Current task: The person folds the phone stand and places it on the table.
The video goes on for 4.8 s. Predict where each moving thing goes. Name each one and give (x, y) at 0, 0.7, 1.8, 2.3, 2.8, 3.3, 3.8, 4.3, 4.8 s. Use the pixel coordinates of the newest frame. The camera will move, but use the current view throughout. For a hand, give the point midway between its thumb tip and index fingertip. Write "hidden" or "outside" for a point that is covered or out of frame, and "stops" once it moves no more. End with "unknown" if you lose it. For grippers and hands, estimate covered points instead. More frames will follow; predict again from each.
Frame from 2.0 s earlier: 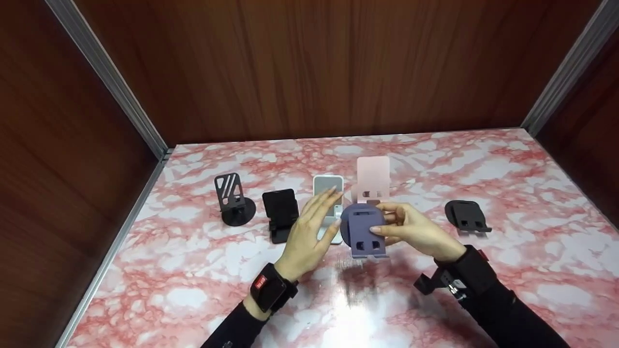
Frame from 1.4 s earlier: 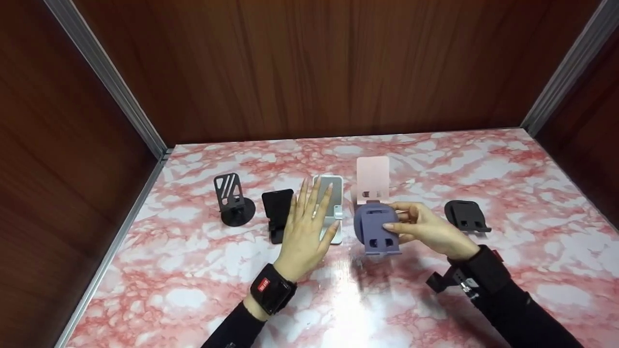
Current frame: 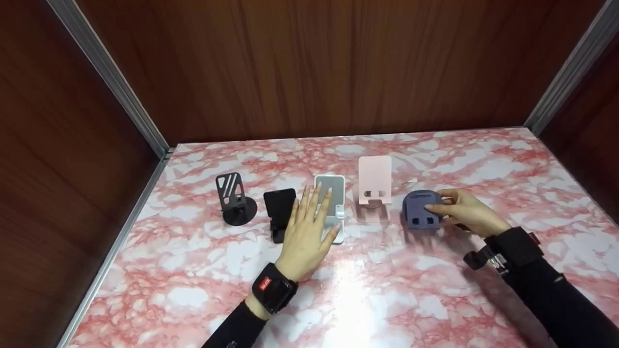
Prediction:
right hand: (438, 196) (436, 196) (435, 201) (434, 196) (424, 186) (410, 184) (398, 179) (390, 179) (388, 181)

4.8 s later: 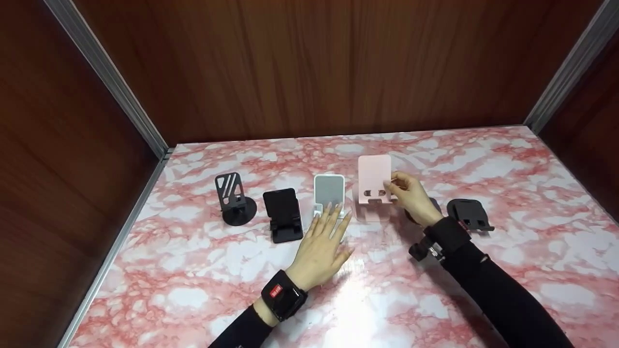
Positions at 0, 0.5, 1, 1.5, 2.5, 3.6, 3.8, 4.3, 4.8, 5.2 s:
pink phone stand: (374, 188) (374, 188) (376, 189) (388, 185) (381, 190) (370, 193) (369, 194) (365, 193) (362, 197) (362, 200)
right hand: (388, 180) (388, 180) (391, 180) (404, 176) (398, 179) (395, 191) (395, 191) (392, 197) (388, 202) (387, 204)

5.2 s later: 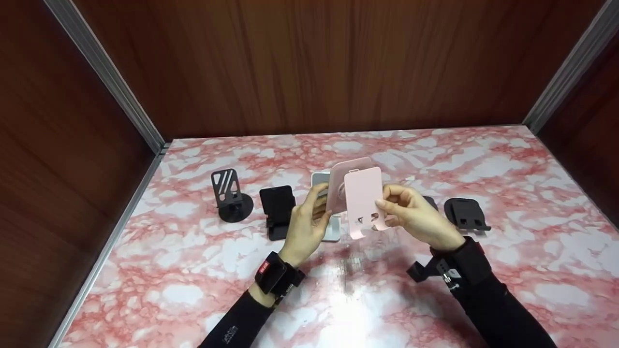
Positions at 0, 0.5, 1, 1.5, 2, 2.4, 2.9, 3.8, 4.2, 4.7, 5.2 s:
pink phone stand: (359, 198) (359, 199) (360, 197) (362, 198) (362, 201) (359, 203) (359, 204) (359, 206) (359, 206) (366, 202) (381, 200)
left hand: (338, 196) (340, 197) (341, 202) (345, 204) (343, 200) (345, 199) (347, 201) (350, 205) (351, 205) (348, 196) (353, 201)
right hand: (385, 203) (385, 204) (383, 201) (380, 190) (379, 192) (373, 196) (373, 198) (372, 200) (372, 199) (380, 196) (393, 194)

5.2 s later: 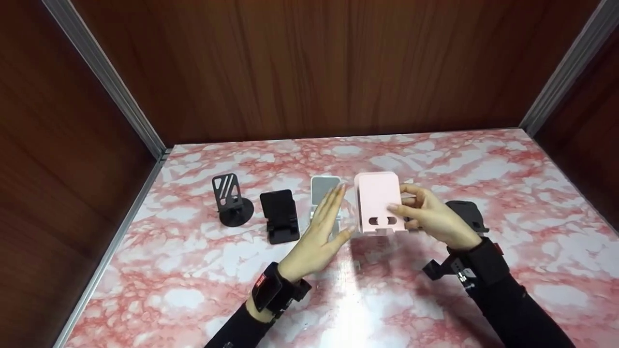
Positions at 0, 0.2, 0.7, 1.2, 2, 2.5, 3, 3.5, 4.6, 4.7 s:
left hand: (352, 203) (347, 206) (327, 219) unknown
right hand: (391, 197) (393, 199) (392, 201) (387, 197) (395, 187) (395, 174) (390, 178) (387, 190) (379, 195) (379, 195)

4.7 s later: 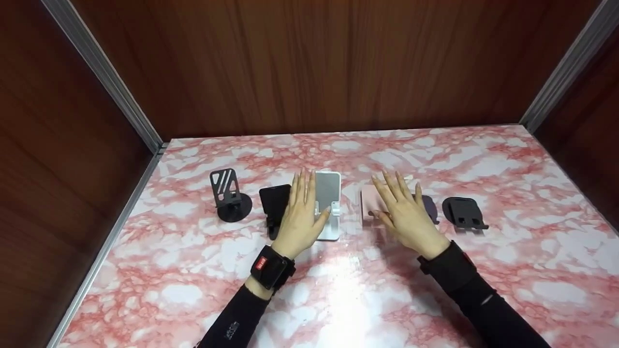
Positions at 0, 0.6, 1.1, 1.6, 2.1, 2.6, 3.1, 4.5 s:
white phone stand with gray pad: (328, 205) (328, 205) (333, 215) (337, 214) (342, 211) stops
left hand: (325, 187) (322, 185) (327, 192) (330, 190) (332, 188) (335, 189) (335, 190) (334, 201)
right hand: (379, 191) (378, 192) (376, 195) (372, 204) (364, 214) (356, 226) (355, 229) (363, 208)

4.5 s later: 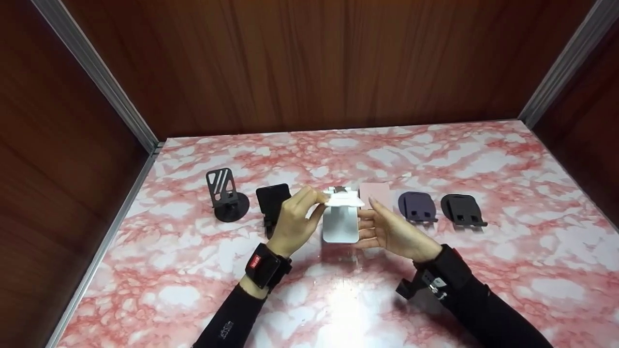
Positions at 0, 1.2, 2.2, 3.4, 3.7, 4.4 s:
white phone stand with gray pad: (341, 214) (348, 204) (350, 200) stops
left hand: (331, 200) (333, 183) (341, 197) (340, 200) stops

